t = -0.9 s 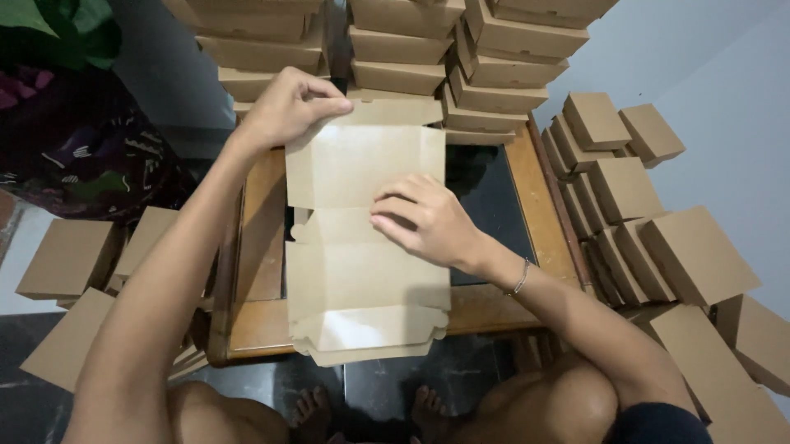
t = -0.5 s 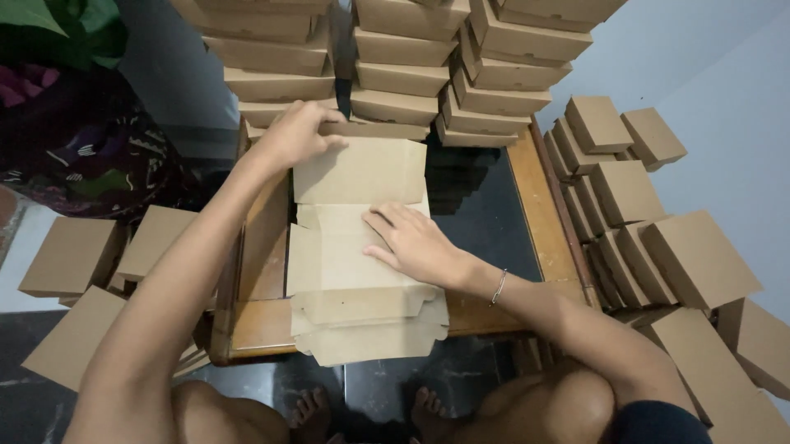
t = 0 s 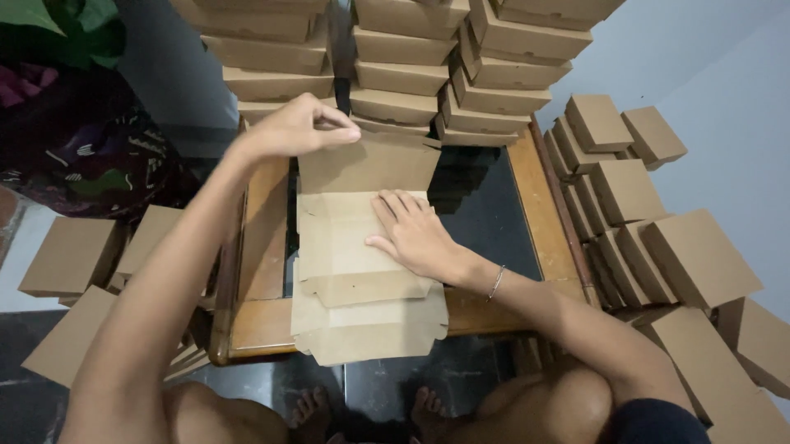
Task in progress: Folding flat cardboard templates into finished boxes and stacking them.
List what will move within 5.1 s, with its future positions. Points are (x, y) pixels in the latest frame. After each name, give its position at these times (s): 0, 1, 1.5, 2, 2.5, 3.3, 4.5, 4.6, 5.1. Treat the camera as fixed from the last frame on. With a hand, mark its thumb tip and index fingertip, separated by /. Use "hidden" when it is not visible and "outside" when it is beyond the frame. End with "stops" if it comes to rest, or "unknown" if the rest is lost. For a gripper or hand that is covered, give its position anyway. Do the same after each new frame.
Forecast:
flat brown cardboard box template: (364, 220) (372, 241) (374, 242) (374, 246) (374, 243) (375, 249) (379, 247) stops
left hand: (352, 137)/(359, 138) (411, 217)/(424, 200) (411, 223)/(429, 203) (405, 248)/(419, 217) (411, 243)/(432, 226) (417, 249)/(426, 238) (391, 252)/(395, 206) (386, 250)/(389, 202) (387, 243)/(364, 188)
right hand: (367, 240)/(374, 199) (351, 263)/(379, 269) (353, 307)/(362, 270) (384, 222)/(389, 226) (412, 196)/(421, 191) (363, 203)/(382, 188) (399, 199)/(421, 190) (406, 199)/(429, 192) (429, 201)/(454, 198)

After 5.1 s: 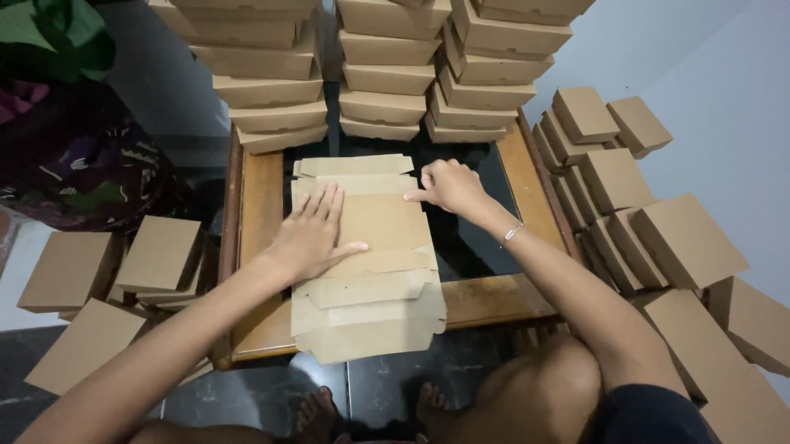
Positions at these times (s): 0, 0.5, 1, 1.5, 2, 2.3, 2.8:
flat brown cardboard box template: (364, 248) (364, 247) (362, 243) (362, 243) (359, 244) (357, 241) (355, 232)
left hand: (368, 246)/(342, 193) (429, 252)/(397, 187) (396, 248)/(384, 187) (348, 239)/(338, 182) (312, 285)/(327, 182) (301, 287)/(325, 179) (304, 231)/(324, 183)
right hand: (408, 201)/(433, 196) (409, 200)/(435, 196) (411, 199)/(440, 198) (411, 198)/(439, 197) (416, 180)/(442, 197) (417, 179)/(439, 195) (422, 176)/(437, 191)

